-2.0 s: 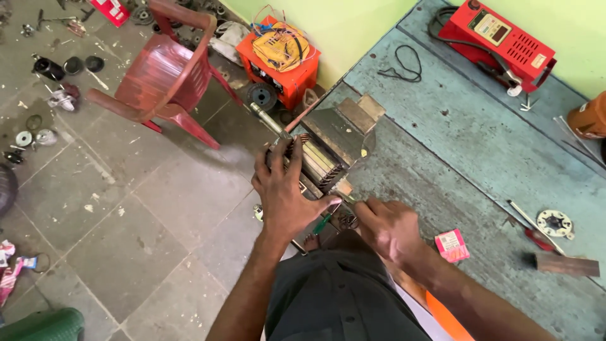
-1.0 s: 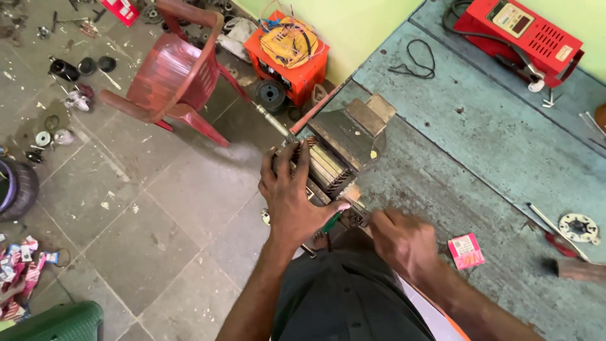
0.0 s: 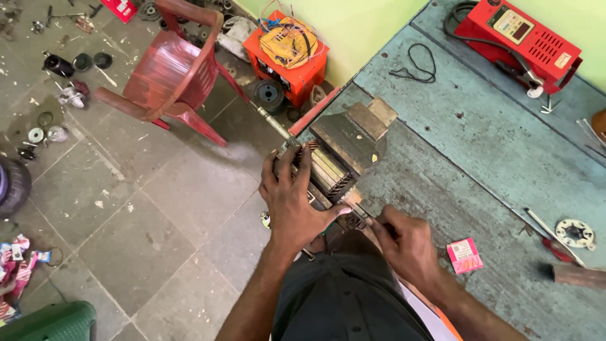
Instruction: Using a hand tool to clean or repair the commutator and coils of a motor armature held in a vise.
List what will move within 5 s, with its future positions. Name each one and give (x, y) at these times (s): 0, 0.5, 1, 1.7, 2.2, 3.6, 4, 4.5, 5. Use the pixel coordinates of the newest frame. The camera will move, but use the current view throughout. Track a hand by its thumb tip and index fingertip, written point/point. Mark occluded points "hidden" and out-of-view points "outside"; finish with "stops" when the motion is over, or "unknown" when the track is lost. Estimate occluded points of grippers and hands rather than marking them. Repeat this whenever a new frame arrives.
thin metal scraping blade: (367, 215) (365, 213) (377, 212) (367, 209) (361, 211) (359, 214) (360, 214) (358, 211) (353, 207)
right hand: (368, 220)/(382, 224) (367, 220)/(380, 222) (382, 225)/(381, 208) (381, 225)/(371, 211) (370, 221)/(363, 210) (363, 218)/(361, 212) (363, 218)/(360, 210) (363, 216)/(361, 210) (358, 214)/(357, 207)

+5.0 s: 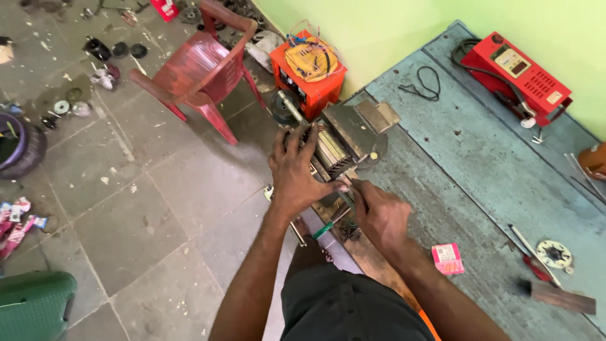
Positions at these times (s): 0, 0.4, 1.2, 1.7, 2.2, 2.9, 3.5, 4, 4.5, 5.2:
right hand: (357, 194)/(356, 186) (363, 202)/(357, 185) (362, 203)/(362, 198) (364, 205)/(366, 202) (359, 196)/(362, 196) (359, 200)/(371, 204) (360, 197)/(368, 198) (360, 199)/(368, 201) (362, 200)/(372, 203) (367, 199)/(372, 199)

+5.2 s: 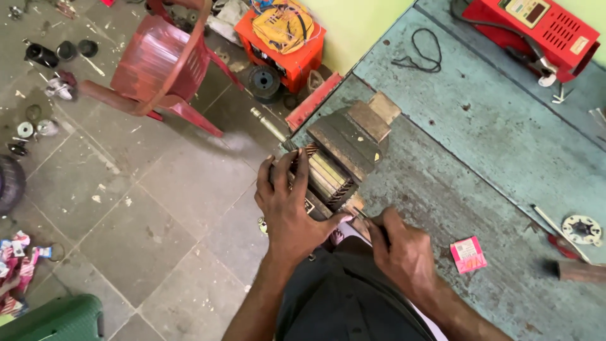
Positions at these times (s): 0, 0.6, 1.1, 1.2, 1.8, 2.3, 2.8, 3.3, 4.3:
right hand: (372, 225)/(378, 224) (365, 225)/(376, 226) (368, 227)/(379, 228) (366, 224)/(378, 226) (363, 224)/(375, 226) (365, 228)/(378, 226) (370, 240)/(371, 236) (364, 228)/(375, 231) (367, 229)/(377, 237)

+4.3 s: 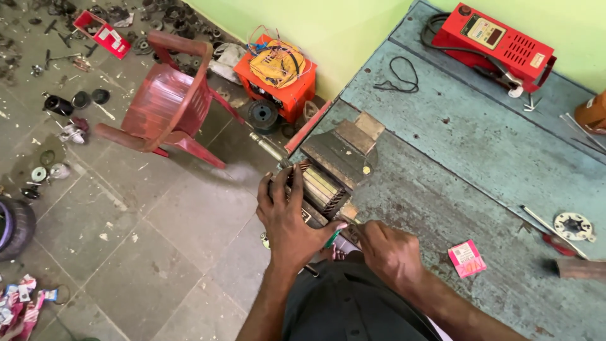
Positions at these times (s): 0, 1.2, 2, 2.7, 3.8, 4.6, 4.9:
thin metal scraping blade: (351, 223) (356, 224) (380, 229) (380, 227) (366, 225) stops
left hand: (350, 222)/(297, 169) (350, 223)/(297, 168) (349, 209)/(299, 158) (349, 204)/(300, 158) (352, 228)/(301, 173) stops
right hand: (362, 232)/(372, 239) (359, 229)/(370, 227) (395, 235)/(403, 234) (386, 233)/(389, 222) (371, 236)/(372, 220) (371, 232)/(368, 224) (373, 236)/(370, 225)

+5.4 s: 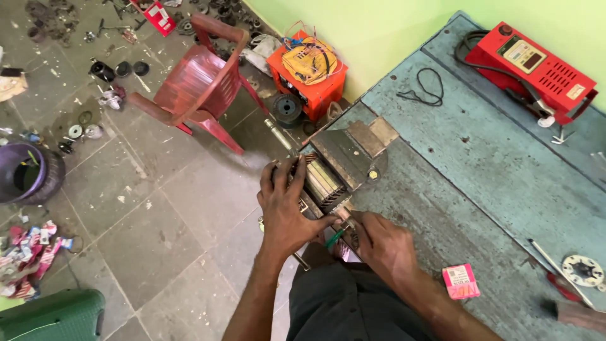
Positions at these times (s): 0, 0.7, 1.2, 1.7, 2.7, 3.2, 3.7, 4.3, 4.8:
right hand: (358, 228)/(358, 221) (358, 228)/(359, 222) (358, 233)/(356, 222) (364, 238)/(360, 226) (356, 226)/(363, 227) stops

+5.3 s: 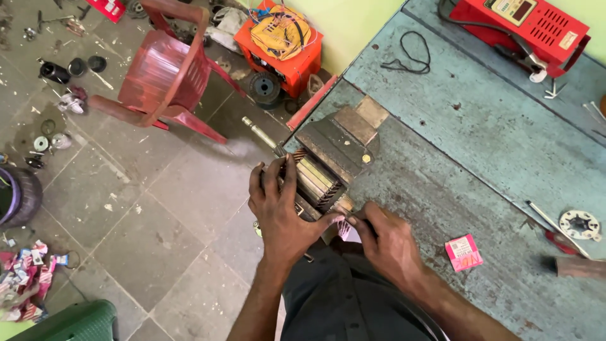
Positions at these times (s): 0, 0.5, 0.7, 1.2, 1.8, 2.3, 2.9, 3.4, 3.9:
thin metal scraping blade: (352, 214) (361, 222) (363, 219) hidden hidden hidden hidden hidden (501, 217)
right hand: (358, 222)/(365, 222) (361, 224)/(369, 222) (366, 226)/(372, 219) (576, 267)/(586, 212) (455, 201)/(457, 181) (483, 217)/(484, 199) (484, 240)/(483, 222) (562, 251)/(555, 216) (496, 222)/(500, 215)

